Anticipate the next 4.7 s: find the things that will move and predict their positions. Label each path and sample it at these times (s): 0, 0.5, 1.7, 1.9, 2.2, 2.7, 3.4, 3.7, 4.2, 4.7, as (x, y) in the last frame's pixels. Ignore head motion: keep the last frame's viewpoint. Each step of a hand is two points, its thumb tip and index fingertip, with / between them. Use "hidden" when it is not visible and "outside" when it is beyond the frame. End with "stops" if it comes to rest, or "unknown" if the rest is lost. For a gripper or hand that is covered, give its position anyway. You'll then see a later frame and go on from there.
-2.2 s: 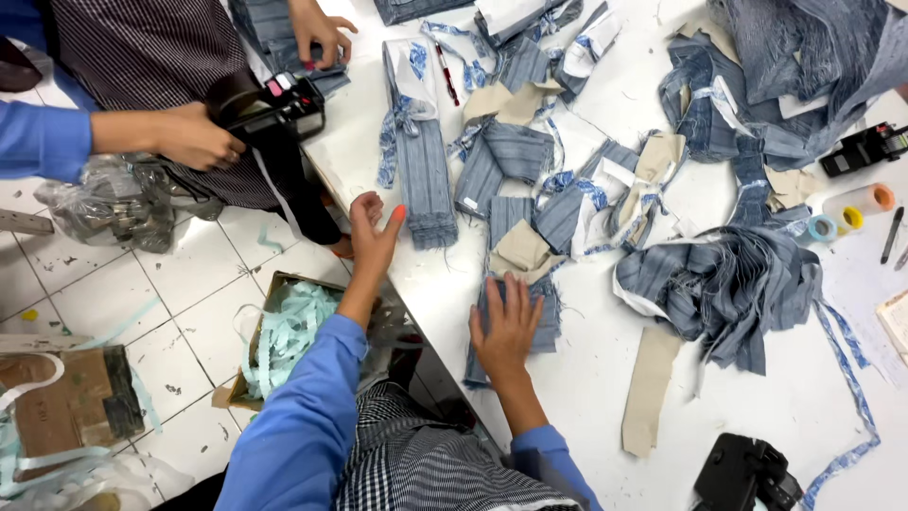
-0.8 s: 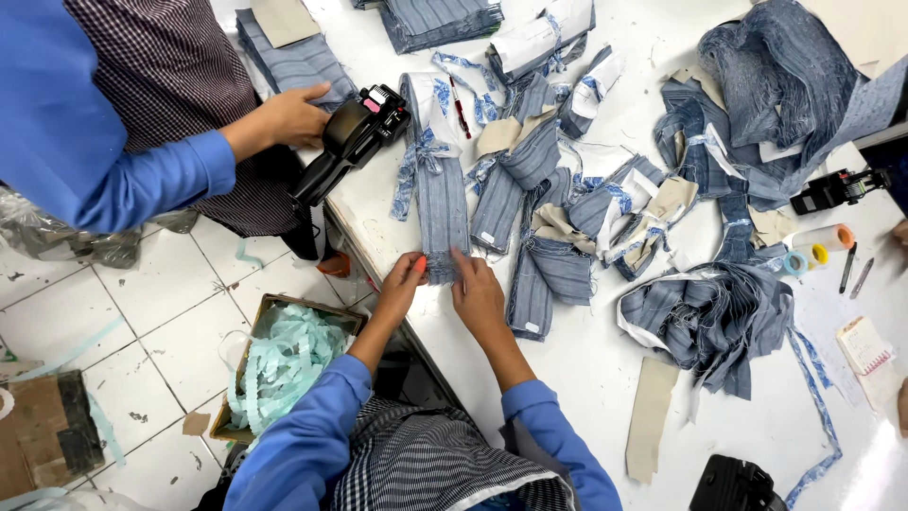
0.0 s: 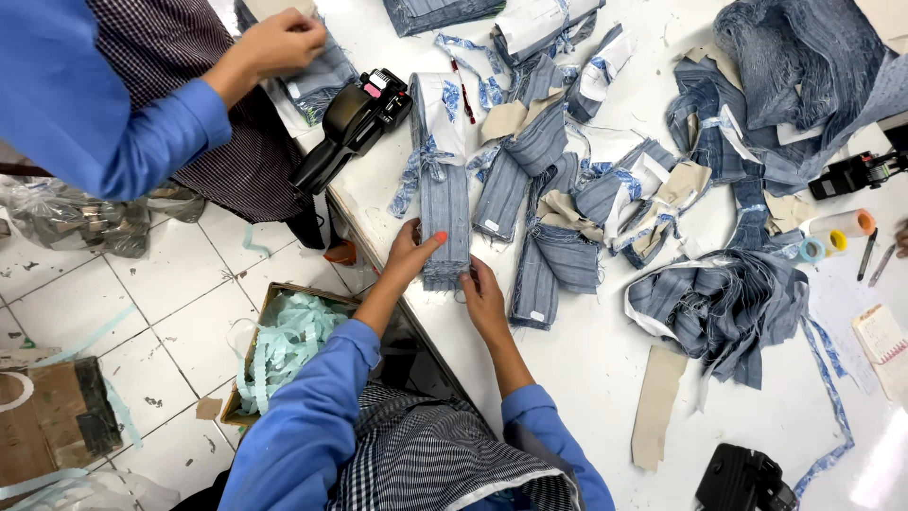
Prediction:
long denim strip bundle with white paper, beige layer and blue patterned tie: (441, 182) (444, 193) (490, 299) (498, 305) (509, 319) (504, 322) (502, 321) (500, 316) stops
left hand: (454, 237)/(421, 229) (459, 253)/(422, 244) (509, 374)/(474, 354) (511, 379)/(477, 360) (517, 384)/(480, 365) (527, 437)/(548, 386) (475, 366)/(462, 332) (479, 378)/(467, 343) (475, 391)/(469, 355) (479, 392)/(477, 361)
right hand: (465, 281)/(470, 263) (478, 287)/(477, 266) (529, 383)/(530, 368) (547, 403)/(542, 390) (553, 432)/(555, 409) (543, 426)/(546, 400) (550, 411)/(552, 382) (545, 381)/(532, 364) (547, 382)/(530, 372) (536, 387)/(528, 370)

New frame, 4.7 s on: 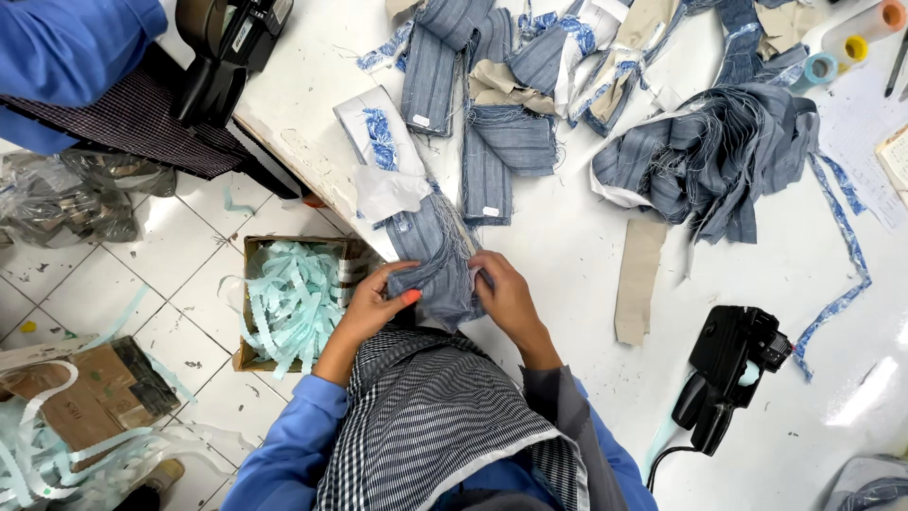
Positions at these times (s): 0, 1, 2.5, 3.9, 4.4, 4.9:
long denim strip bundle with white paper, beige layer and blue patterned tie: (411, 210) (380, 213) (611, 305) (618, 327) (614, 311) (613, 292)
left hand: (419, 301)/(415, 271) (407, 313)/(371, 257) (529, 357)/(536, 332) (596, 372)/(582, 341) (582, 373)/(612, 342) (596, 361)/(617, 323)
right hand: (481, 286)/(470, 270) (423, 264)/(424, 202) (684, 289)/(703, 260) (672, 380)/(667, 372) (637, 297)/(644, 279) (639, 270)/(643, 249)

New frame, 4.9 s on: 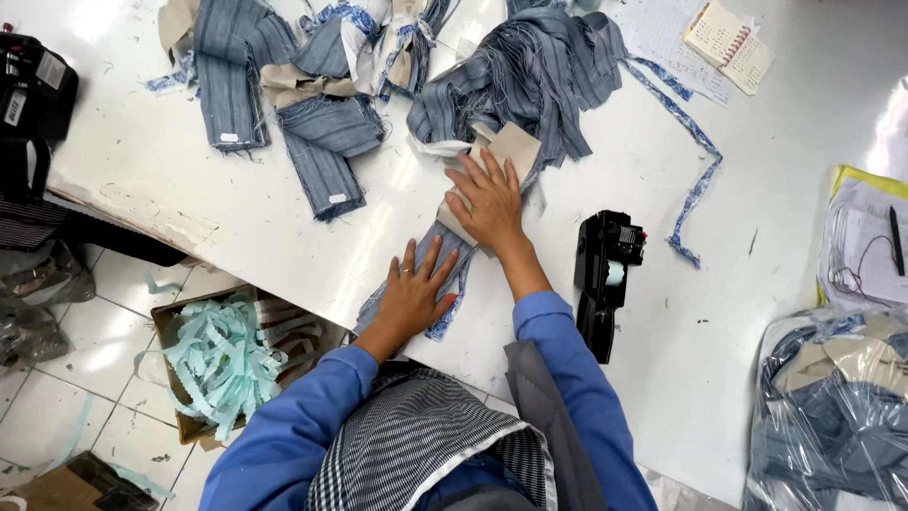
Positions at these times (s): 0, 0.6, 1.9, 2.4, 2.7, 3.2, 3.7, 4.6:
black label gun: (607, 273) (602, 270) (480, 407) stops
left hand: (454, 304)/(459, 260) (427, 341)/(434, 298) (464, 435)/(450, 434) (464, 436)/(449, 435) (465, 440)/(453, 434) (479, 435)/(459, 434) (470, 447)/(458, 435) (474, 431)/(459, 442)
right hand: (448, 201)/(448, 181) (577, 314)/(612, 314) outside outside outside outside outside outside

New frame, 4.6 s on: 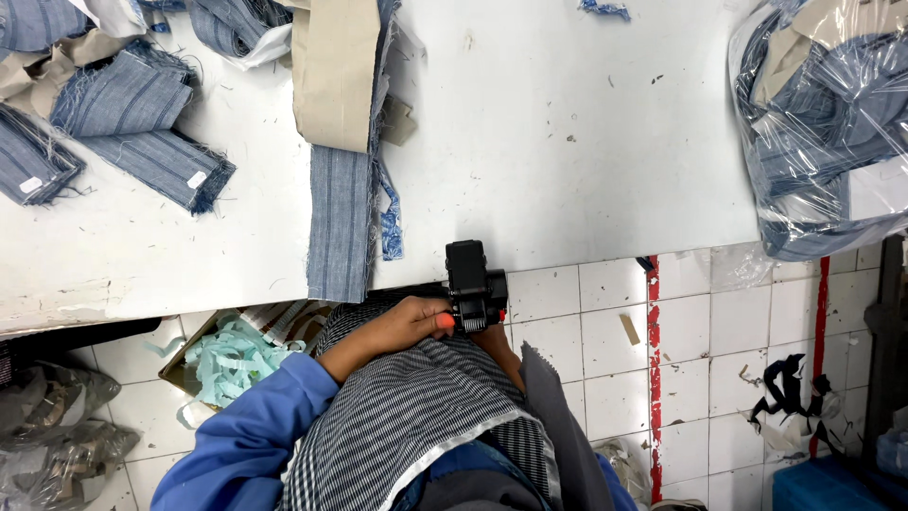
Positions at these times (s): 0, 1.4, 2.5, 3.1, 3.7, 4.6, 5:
black label gun: (474, 290) (470, 291) (451, 271) (453, 266) (446, 264) (393, 237) (466, 250)
left hand: (455, 325)/(450, 341) (448, 319)/(437, 341) (424, 290)/(421, 300) (430, 297)/(420, 297) (432, 288)/(429, 300) (321, 299)/(305, 286) (270, 258)/(267, 262)
right hand: (547, 380)/(564, 382) (553, 373)/(572, 375) (454, 341)/(474, 285) (530, 375)/(531, 360) (463, 357)/(472, 318) (435, 308)/(440, 271) (511, 313)/(515, 290)

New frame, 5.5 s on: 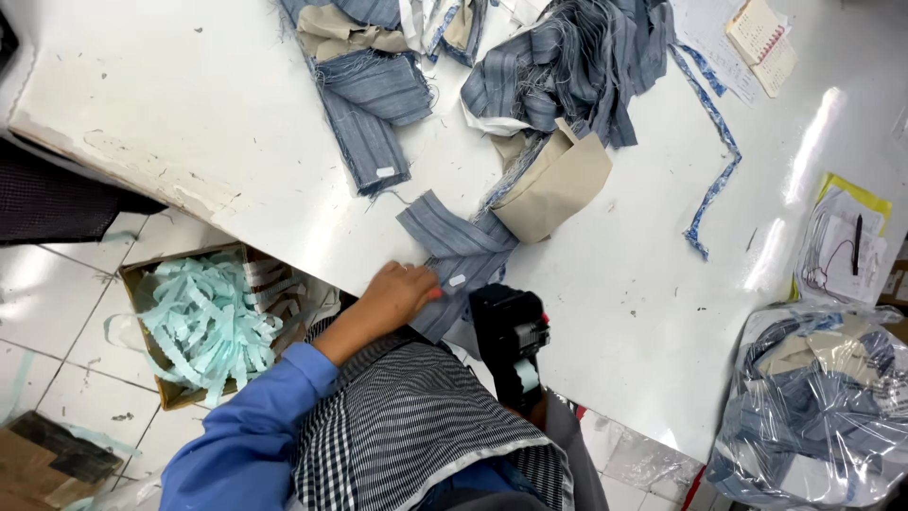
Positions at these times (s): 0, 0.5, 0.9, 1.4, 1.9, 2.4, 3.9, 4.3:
black label gun: (511, 338) (512, 326) (510, 330) (497, 322) (487, 316) (482, 330) (494, 323) (503, 319)
left hand: (440, 302)/(428, 300) (431, 279)/(417, 277) (436, 281)/(417, 281) (429, 263)/(408, 251) (436, 308)/(426, 287) (436, 329)/(432, 308) (431, 277)/(413, 261) (415, 236)/(394, 230)
right hand: (503, 413)/(525, 387) (530, 407)/(536, 404) (524, 411)/(531, 399) (489, 396)/(519, 365) (485, 391)/(501, 360) (492, 405)/(502, 382) (487, 394)/(501, 361) (492, 398)/(510, 366)

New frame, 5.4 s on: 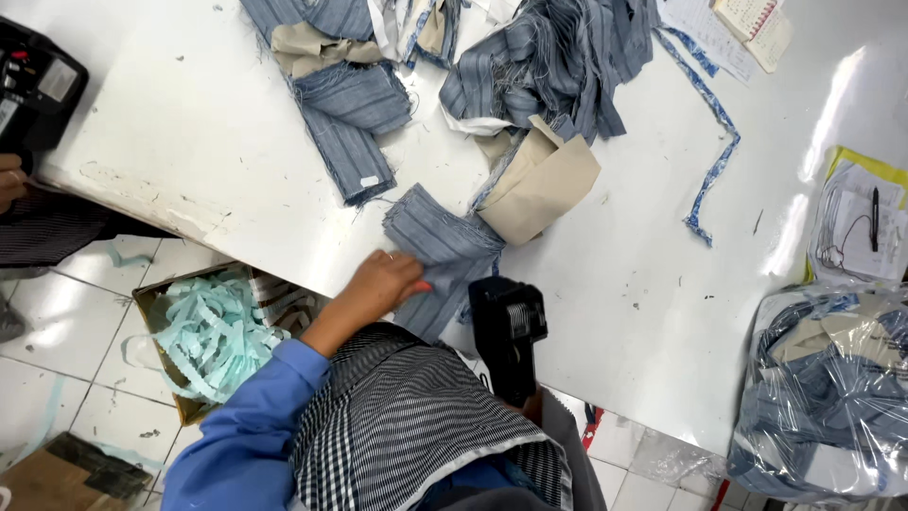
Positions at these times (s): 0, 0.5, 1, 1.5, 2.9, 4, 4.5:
black label gun: (508, 328) (503, 324) (488, 327) (473, 325) (579, 354) (673, 406) (668, 393)
left hand: (432, 298)/(409, 296) (425, 278)/(396, 274) (419, 288)/(401, 273) (435, 340)/(428, 315) (541, 352)/(544, 290) (579, 412)/(567, 375) (605, 380)/(596, 342)
right hand: (522, 393)/(524, 385) (495, 404)/(516, 375) (485, 403)/(508, 366) (488, 404)/(503, 373) (555, 439)/(570, 418) (628, 480)/(602, 440) (625, 462)/(599, 421)

